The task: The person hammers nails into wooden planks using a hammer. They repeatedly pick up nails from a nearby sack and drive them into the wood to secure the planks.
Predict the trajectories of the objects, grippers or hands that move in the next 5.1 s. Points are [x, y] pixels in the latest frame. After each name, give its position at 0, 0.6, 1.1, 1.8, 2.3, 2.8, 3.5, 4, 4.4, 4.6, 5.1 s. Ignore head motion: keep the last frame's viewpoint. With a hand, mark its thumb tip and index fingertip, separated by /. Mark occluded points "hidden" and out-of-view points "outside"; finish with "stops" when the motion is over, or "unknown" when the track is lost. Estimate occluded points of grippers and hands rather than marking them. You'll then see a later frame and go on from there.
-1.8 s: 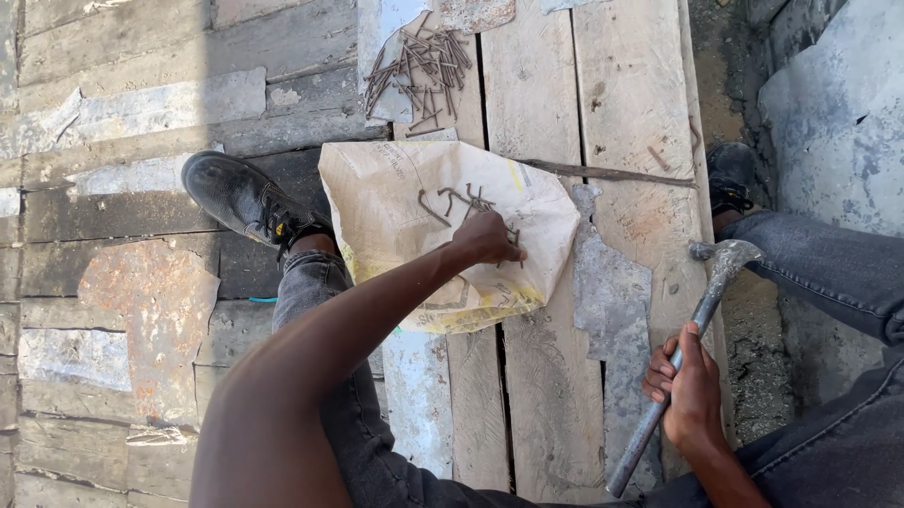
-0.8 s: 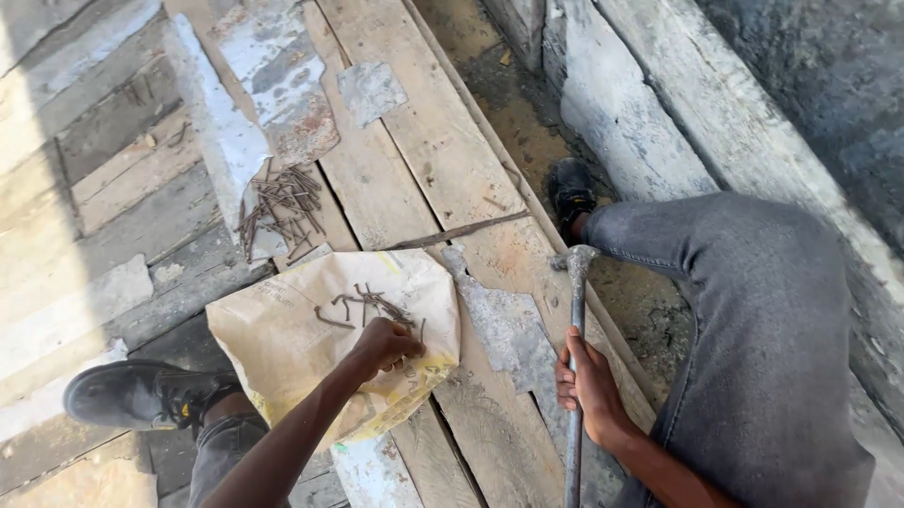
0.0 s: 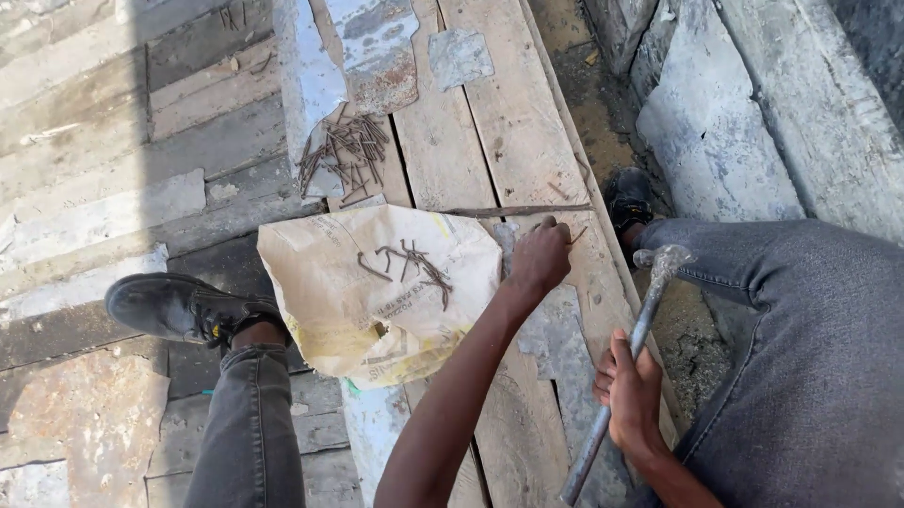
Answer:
metal claw hammer: [630, 356] [608, 335] [614, 329] [638, 317] [635, 322] [631, 316] [645, 333] [627, 325] [629, 326] [626, 327] [623, 332]
rusty bent nail: [576, 237] [579, 248] [579, 251] [582, 252] [582, 252] [581, 248] [580, 254] [603, 243] [597, 236] [582, 245] [576, 249]
left hand: [558, 246]/[560, 251] [570, 253]/[565, 252] [577, 258]/[570, 260] [576, 257]/[566, 261] [574, 257]/[566, 257] [572, 259]/[563, 259] [555, 229]/[556, 239] [599, 249]/[586, 244] [600, 238]/[592, 240] [569, 226]/[569, 231] [560, 254]/[554, 251]
right hand: [617, 335]/[623, 363] [603, 315]/[599, 343] [615, 312]/[604, 339] [638, 308]/[624, 337] [636, 312]/[625, 341] [626, 318]/[619, 351] [654, 310]/[634, 336] [627, 302]/[614, 332] [635, 302]/[619, 330] [630, 304]/[614, 331] [627, 303]/[612, 331]

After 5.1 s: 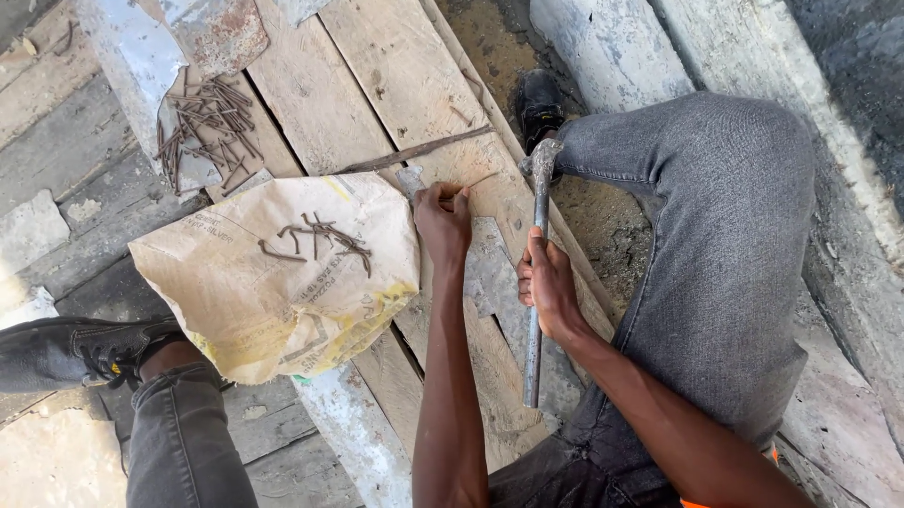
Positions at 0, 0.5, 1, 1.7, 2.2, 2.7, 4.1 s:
metal claw hammer: [538, 257] [524, 244] [514, 260] [531, 230] [529, 245] [523, 262] [513, 262]
left hand: [466, 189]/[460, 188] [461, 187]/[458, 189] [471, 192]/[467, 196] [457, 199]/[463, 199] [464, 188]/[461, 193] [469, 196]/[463, 198] [254, 240]/[243, 262]
right hand: [536, 227]/[528, 258] [519, 241]/[520, 276] [511, 243]/[511, 276] [523, 243]/[525, 261] [525, 241]/[523, 270] [519, 243]/[514, 271] [509, 246]/[510, 276]

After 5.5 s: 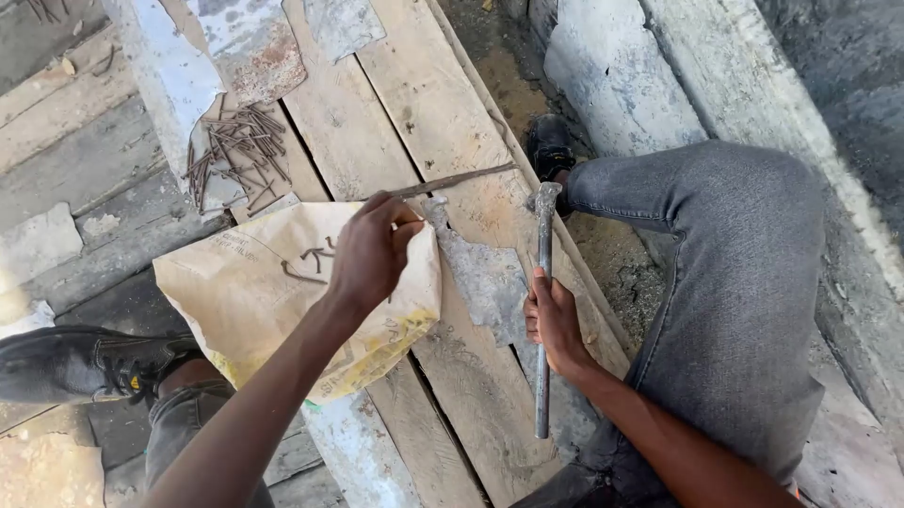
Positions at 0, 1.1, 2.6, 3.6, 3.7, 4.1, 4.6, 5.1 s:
metal claw hammer: [544, 294] [564, 288] [557, 229] [565, 265] [567, 263] [562, 267] [561, 264] [569, 260]
left hand: [420, 221]/[412, 230] [512, 223]/[506, 229] [516, 224]/[507, 228] [510, 229]/[510, 226] stops
right hand: [539, 270]/[531, 297] [560, 271]/[557, 300] [557, 241]/[559, 269] [561, 274]/[563, 299] [560, 276]/[564, 299] [555, 276]/[559, 300] [554, 271]/[558, 296] [563, 273]/[564, 296]

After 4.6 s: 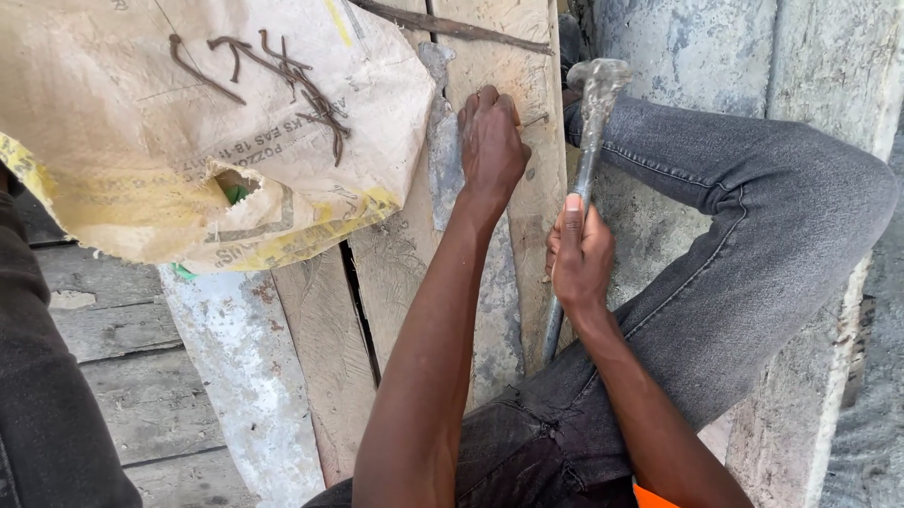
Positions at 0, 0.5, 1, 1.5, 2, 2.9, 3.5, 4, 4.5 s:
metal claw hammer: [578, 198] [586, 196] [574, 206] [559, 217] [561, 210] [568, 210] [594, 204] [576, 202] [576, 202]
right hand: [571, 203]/[555, 231] [576, 208]/[559, 233] [570, 207]/[556, 241] [553, 213]/[545, 243] [557, 216]/[547, 239] [564, 210]/[551, 235] [582, 225]/[568, 248] [567, 211]/[553, 236] [566, 212]/[554, 232]

